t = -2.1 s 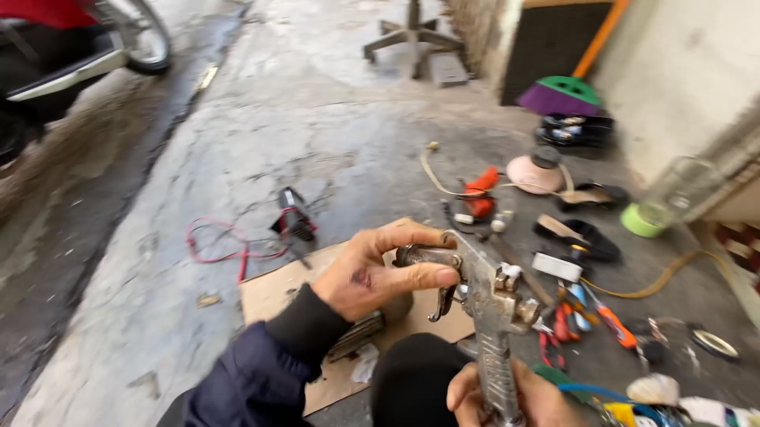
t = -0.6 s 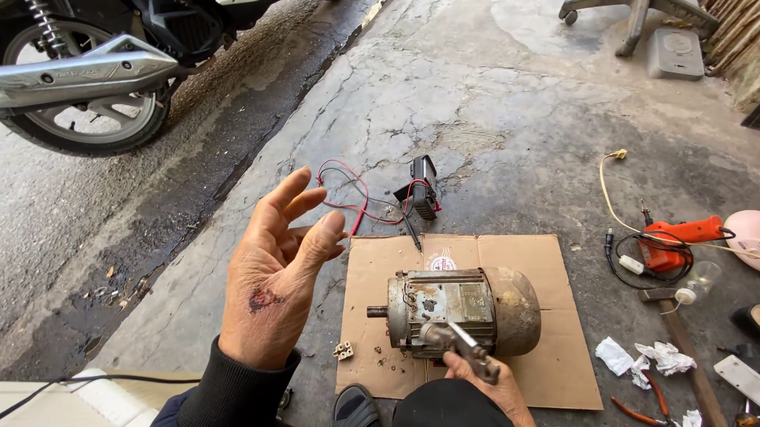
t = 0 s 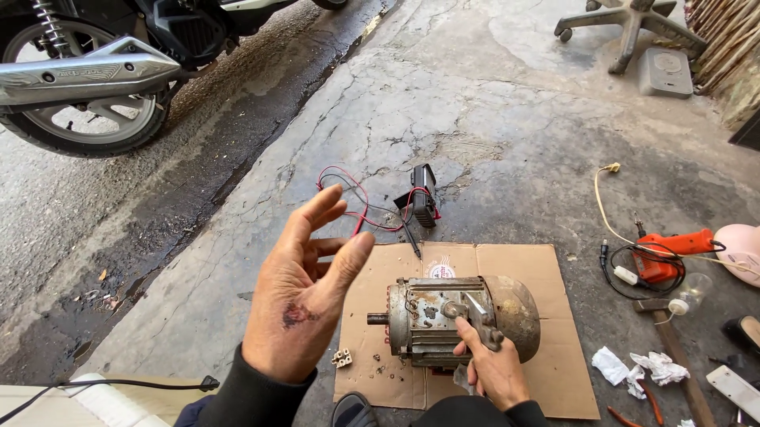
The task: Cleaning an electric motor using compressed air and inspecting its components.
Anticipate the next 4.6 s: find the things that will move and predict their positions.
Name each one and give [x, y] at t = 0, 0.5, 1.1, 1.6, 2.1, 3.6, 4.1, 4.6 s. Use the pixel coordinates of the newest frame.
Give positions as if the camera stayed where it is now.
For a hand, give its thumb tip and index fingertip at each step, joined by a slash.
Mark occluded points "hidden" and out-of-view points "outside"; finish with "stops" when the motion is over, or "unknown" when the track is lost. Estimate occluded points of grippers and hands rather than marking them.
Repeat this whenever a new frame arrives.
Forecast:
silver metal air spray gun: [480, 320] [460, 298] [458, 300] [519, 316] [568, 405] hidden hidden [470, 359]
left hand: [366, 243]/[340, 191] [372, 229]/[347, 185] [370, 235]/[346, 188] [370, 236]/[351, 190] [360, 244]/[341, 199] outside [365, 394]/[367, 380] [339, 364]/[332, 347]
right hand: [460, 319]/[457, 358] [436, 304]/[447, 333] [437, 306]/[452, 349] [497, 319]/[485, 335] [540, 403]/outside unknown

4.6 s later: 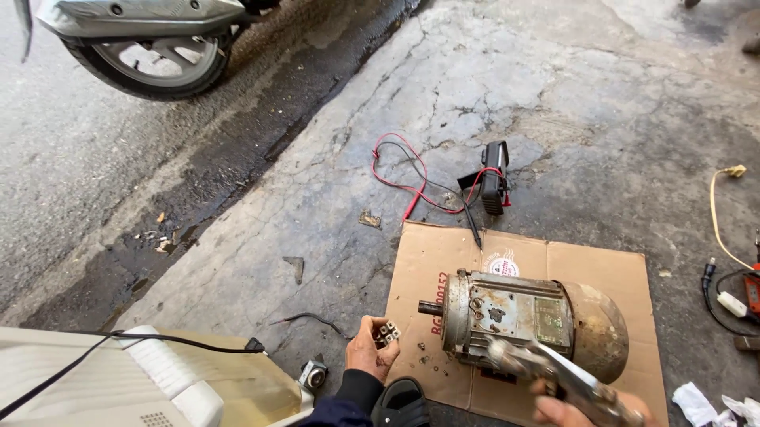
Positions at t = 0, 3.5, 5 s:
silver metal air spray gun: [564, 380] outside outside
cream terminal block: [386, 333] [389, 350] [389, 350]
left hand: [391, 344]/[384, 326] [428, 381]/[429, 378] [427, 376]/[426, 376]
right hand: [531, 395]/[527, 379] [512, 413]/[503, 426] [446, 395]/[451, 394]

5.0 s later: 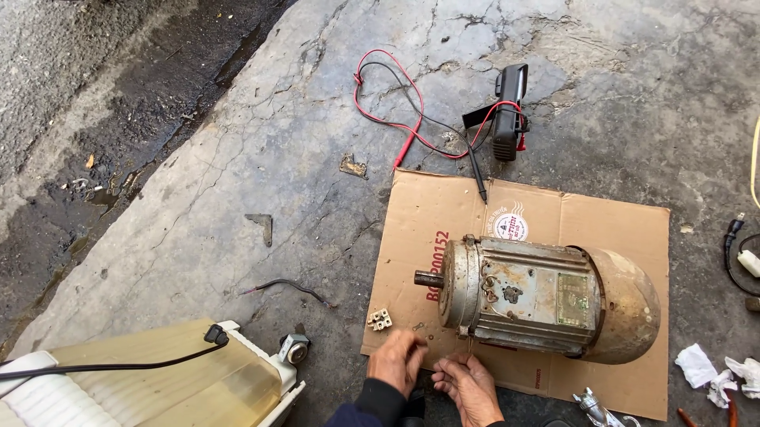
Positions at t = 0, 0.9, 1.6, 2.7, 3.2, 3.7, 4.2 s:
small metal nuts and washers: hidden [458, 384] [451, 366] [474, 383] [473, 394] stops
left hand: [422, 347]/[421, 347] [429, 342]/[417, 346] [417, 329]/[411, 327] [423, 331]/[430, 317] [439, 331]/[433, 325] [431, 336]/[431, 329] [438, 330]/[430, 317]
right hand: [441, 361]/[446, 360] [455, 361]/[445, 369] [468, 346]/[444, 347] [476, 357]/[469, 364] [466, 369]/[459, 364] stops

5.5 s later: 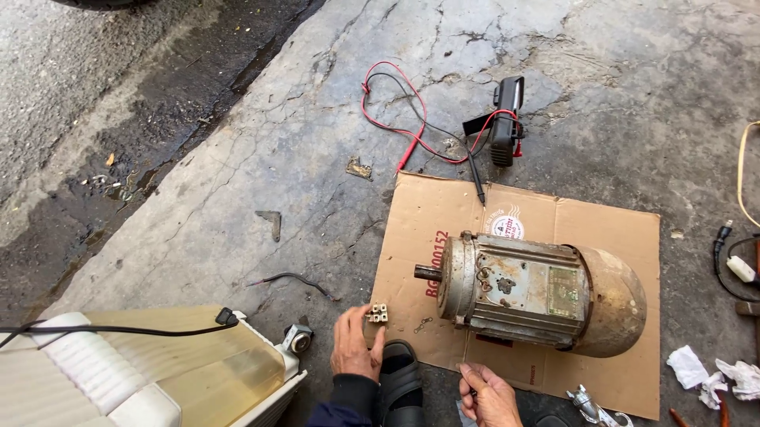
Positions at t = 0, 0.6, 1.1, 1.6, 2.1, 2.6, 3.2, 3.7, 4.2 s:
cream terminal block: [378, 314] [406, 320] [406, 320] [399, 324] [401, 323] [402, 322] [398, 318] stops
small metal nuts and washers: [473, 393] hidden hidden hidden hidden [448, 388] stops
left hand: [379, 328]/[369, 308] [405, 323]/[406, 317] [399, 314]/[404, 310] [388, 319]/[397, 313] [389, 318]/[399, 315] [390, 320]/[397, 313] [397, 322]/[399, 312] [400, 332]/[392, 310] [400, 335]/[392, 314]
right hand: [462, 366]/[457, 368] [438, 365]/[435, 366] stops

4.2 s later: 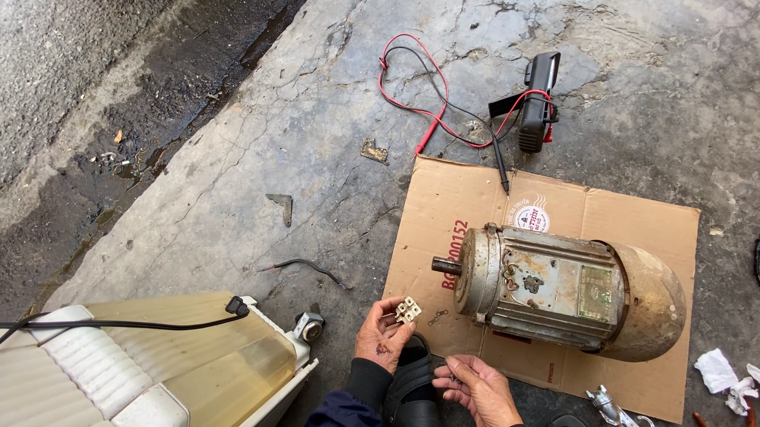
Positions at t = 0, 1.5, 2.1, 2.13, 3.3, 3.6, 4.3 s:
cream terminal block: [407, 310] [408, 304] [399, 307] [399, 307] [418, 340] [421, 339] [414, 332]
left hand: [413, 325]/[404, 303] [406, 313]/[400, 307] [386, 301]/[393, 313] [386, 301]/[393, 313] [408, 334]/[409, 343] [416, 337]/[415, 342] [403, 329]/[410, 337]
right hand: [449, 358]/[446, 361] [447, 359]/[445, 361] [446, 359]/[446, 363] [447, 359]/[445, 363] [429, 343]/[423, 336] [432, 343]/[430, 344] [444, 341]/[440, 346]

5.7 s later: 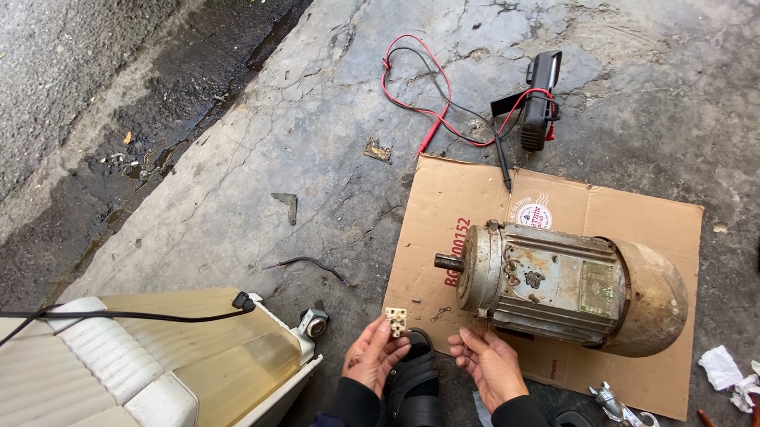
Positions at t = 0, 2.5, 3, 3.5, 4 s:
silver metal air spray gun: [620, 412] [620, 412] [620, 412] [620, 412] outside
cream terminal block: [395, 321] hidden hidden [501, 339] [570, 374]
right hand: [461, 330]/[459, 330] outside outside outside outside

